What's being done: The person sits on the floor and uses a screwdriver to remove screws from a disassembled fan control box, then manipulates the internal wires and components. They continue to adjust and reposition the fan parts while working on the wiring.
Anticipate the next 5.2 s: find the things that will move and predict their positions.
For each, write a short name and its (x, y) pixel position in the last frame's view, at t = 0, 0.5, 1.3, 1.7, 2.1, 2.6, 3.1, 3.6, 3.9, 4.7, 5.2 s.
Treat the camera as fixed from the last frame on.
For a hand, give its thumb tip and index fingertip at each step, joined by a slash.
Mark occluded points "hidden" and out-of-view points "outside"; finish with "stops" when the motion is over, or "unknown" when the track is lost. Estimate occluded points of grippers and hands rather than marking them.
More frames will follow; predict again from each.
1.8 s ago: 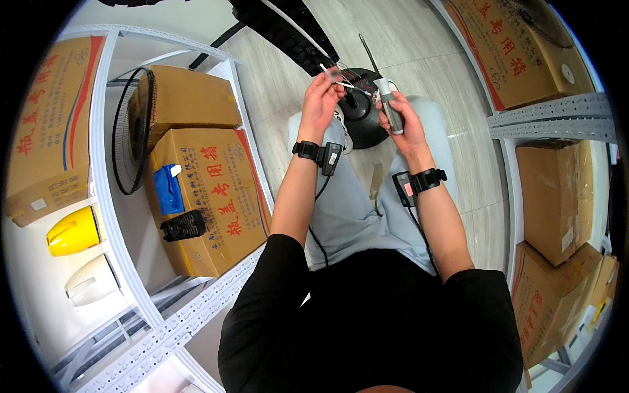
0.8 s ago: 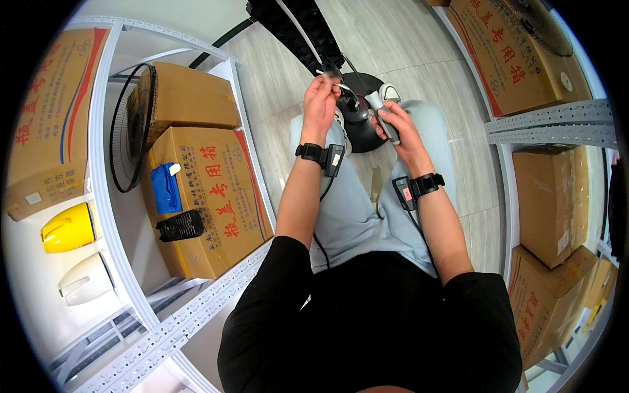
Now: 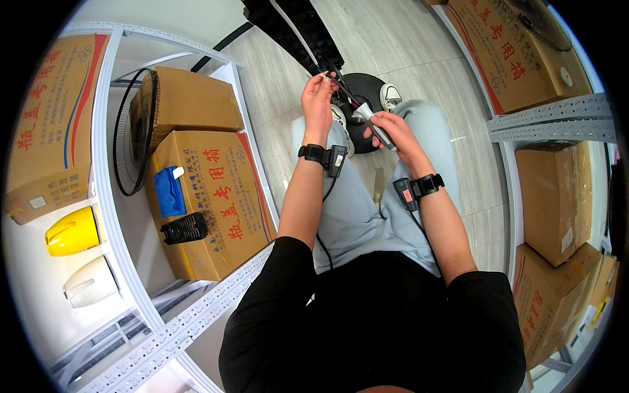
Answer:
grey-handled screwdriver: (366, 112) (369, 108) (376, 99) (381, 95) (386, 91) (365, 65) (387, 62) stops
short white-sleeved wire bundle: (328, 80) (327, 81) (340, 76) (322, 81) (322, 76) (344, 77) (331, 77) (331, 68) (329, 63) (332, 60) (332, 68)
long white motor cable: (295, 29) (295, 29) (295, 29) (295, 29) (295, 29) (295, 29) (317, 29) stops
left hand: (325, 78)/(326, 73) (319, 78)/(320, 74) (330, 66)/(333, 69) (303, 72)/(305, 72) (311, 67)/(310, 68) (332, 72)/(334, 73) (313, 69)/(320, 72) (313, 62)/(322, 61) (311, 58)/(320, 55) (309, 58)/(319, 53) (312, 61)/(318, 61)
right hand: (373, 117)/(368, 123) (376, 115)/(372, 120) (382, 106)/(377, 111) (382, 102)/(381, 108) (387, 99)/(382, 102) (350, 81)/(355, 75) (367, 72)/(371, 65) stops

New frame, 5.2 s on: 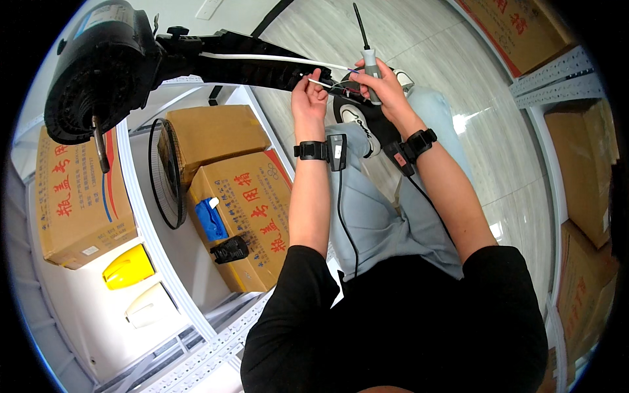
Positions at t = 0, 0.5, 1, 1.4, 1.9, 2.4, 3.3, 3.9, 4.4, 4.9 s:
grey-handled screwdriver: (370, 57) (369, 58) (371, 58) (369, 58) (367, 60) (363, 63) (381, 96) (380, 100) (358, 122) (366, 114)
long white motor cable: (277, 58) (277, 58) (276, 57) (277, 59) (277, 60) (254, 62) stops
left hand: (301, 76)/(308, 74) (300, 77)/(304, 75) (295, 75)/(298, 74) (293, 78)/(298, 76) (300, 77)/(305, 76) (284, 111)/(288, 107) (216, 218)/(215, 217) (209, 217)/(210, 218) (282, 113)/(288, 108) (312, 86)/(320, 85)
right hand: (354, 75)/(356, 66) (353, 76)/(357, 66) (354, 77)/(357, 66) (354, 77)/(356, 67) (352, 79)/(355, 69) (354, 85)/(352, 73) (377, 116)/(374, 103) (377, 119)/(373, 108) (360, 140)/(357, 134) (368, 129)/(367, 123)

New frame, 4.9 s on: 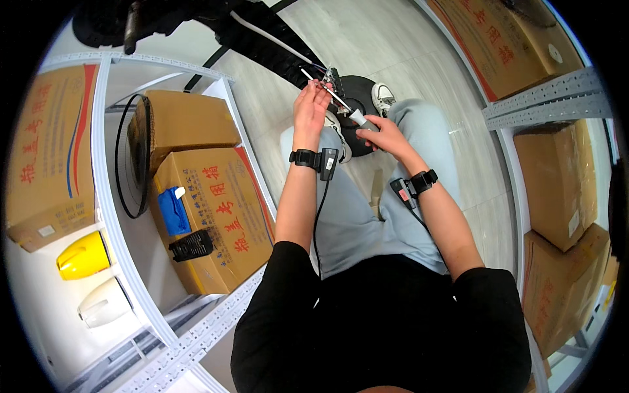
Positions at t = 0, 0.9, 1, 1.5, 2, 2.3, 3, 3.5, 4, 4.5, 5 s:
grey-handled screwdriver: (358, 117) (360, 115) (360, 114) (355, 105) (352, 105) (349, 102) (346, 99) (344, 101) (348, 96) (345, 99) (340, 106)
left hand: (309, 81)/(316, 82) (316, 79)/(323, 82) (316, 79)/(323, 81) (313, 75)/(311, 75) (304, 76)/(309, 72) (303, 77)/(309, 73) (305, 78)/(306, 74) stops
right hand: (359, 132)/(356, 126) (361, 127)/(366, 114) (361, 126)/(366, 114) (358, 114)/(360, 105) (353, 114)/(357, 106) (350, 112)/(354, 104) (346, 107)/(351, 96) (345, 109)/(349, 98) (350, 106)/(353, 94) (347, 108)/(351, 96) (339, 114)/(341, 106)

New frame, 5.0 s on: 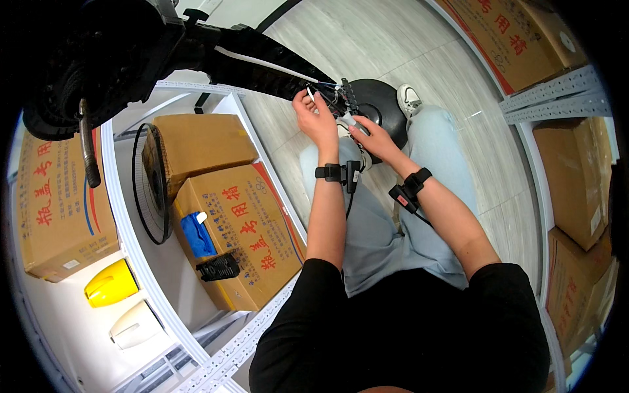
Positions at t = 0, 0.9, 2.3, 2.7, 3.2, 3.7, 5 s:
short white-sleeved wire bundle: (312, 96) (311, 94) (324, 89) stops
left hand: (317, 94)/(305, 91) (321, 93)/(304, 93) (317, 90)/(328, 86) stops
right hand: (349, 129)/(350, 119) (352, 128)/(355, 115) (361, 127)/(369, 111) (358, 127)/(363, 120) (362, 123)/(365, 115) (365, 117)/(368, 111) (359, 123)/(366, 116)

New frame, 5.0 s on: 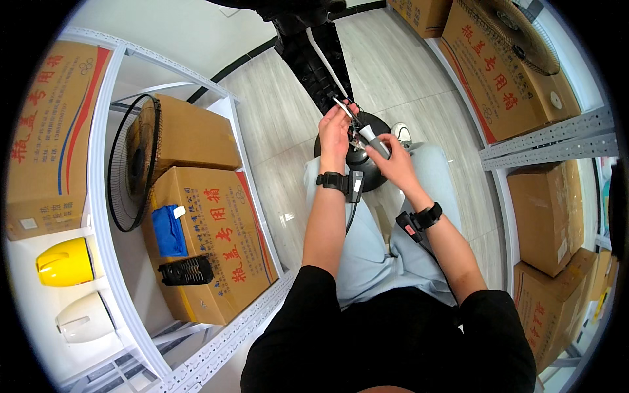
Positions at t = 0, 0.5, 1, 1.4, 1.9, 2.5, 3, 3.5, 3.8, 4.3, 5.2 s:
grey-handled screwdriver: (368, 134) (368, 133) (369, 131) (367, 132) (366, 132) (368, 131) (368, 131) (364, 130) (364, 130) (390, 135) (408, 120)
right hand: (373, 144)/(379, 140) (373, 144)/(380, 134) (371, 145)/(378, 136) (374, 141)/(374, 139) (373, 140)/(372, 137) (368, 145)/(376, 132) (370, 140)/(372, 135) (371, 135)/(365, 138) (370, 136)/(365, 139) (394, 142)/(388, 145) (413, 126)/(403, 122)

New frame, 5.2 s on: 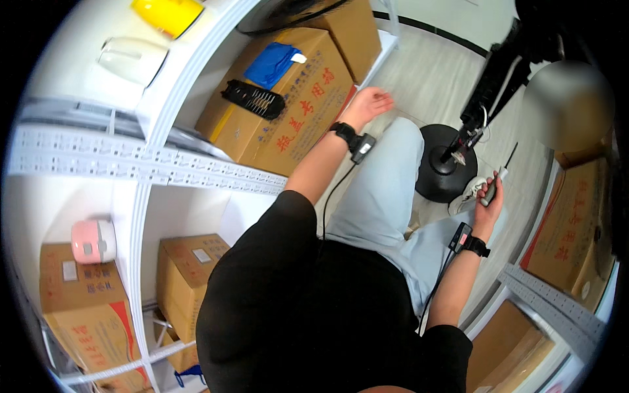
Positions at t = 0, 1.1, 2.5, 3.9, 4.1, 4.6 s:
grey-handled screwdriver: (501, 174) (488, 185) (474, 190) (467, 167) (468, 175) (479, 184)
black slotted control box cover: (254, 99) (265, 91) (429, 131) (416, 119) (419, 120) (424, 133)
small white plastic part: hidden hidden hidden (453, 164) (452, 167) (457, 176)
left hand: (383, 91)/(386, 92) (296, 111)/(302, 106) (413, 99)/(431, 106) (406, 101)/(418, 106) (406, 98)/(415, 105) (416, 104)/(434, 114)
right hand: (501, 180)/(497, 172) (479, 183)/(482, 180) (462, 183)/(463, 178) (456, 166)/(459, 168) (459, 172)/(454, 174) (468, 180)/(468, 181)

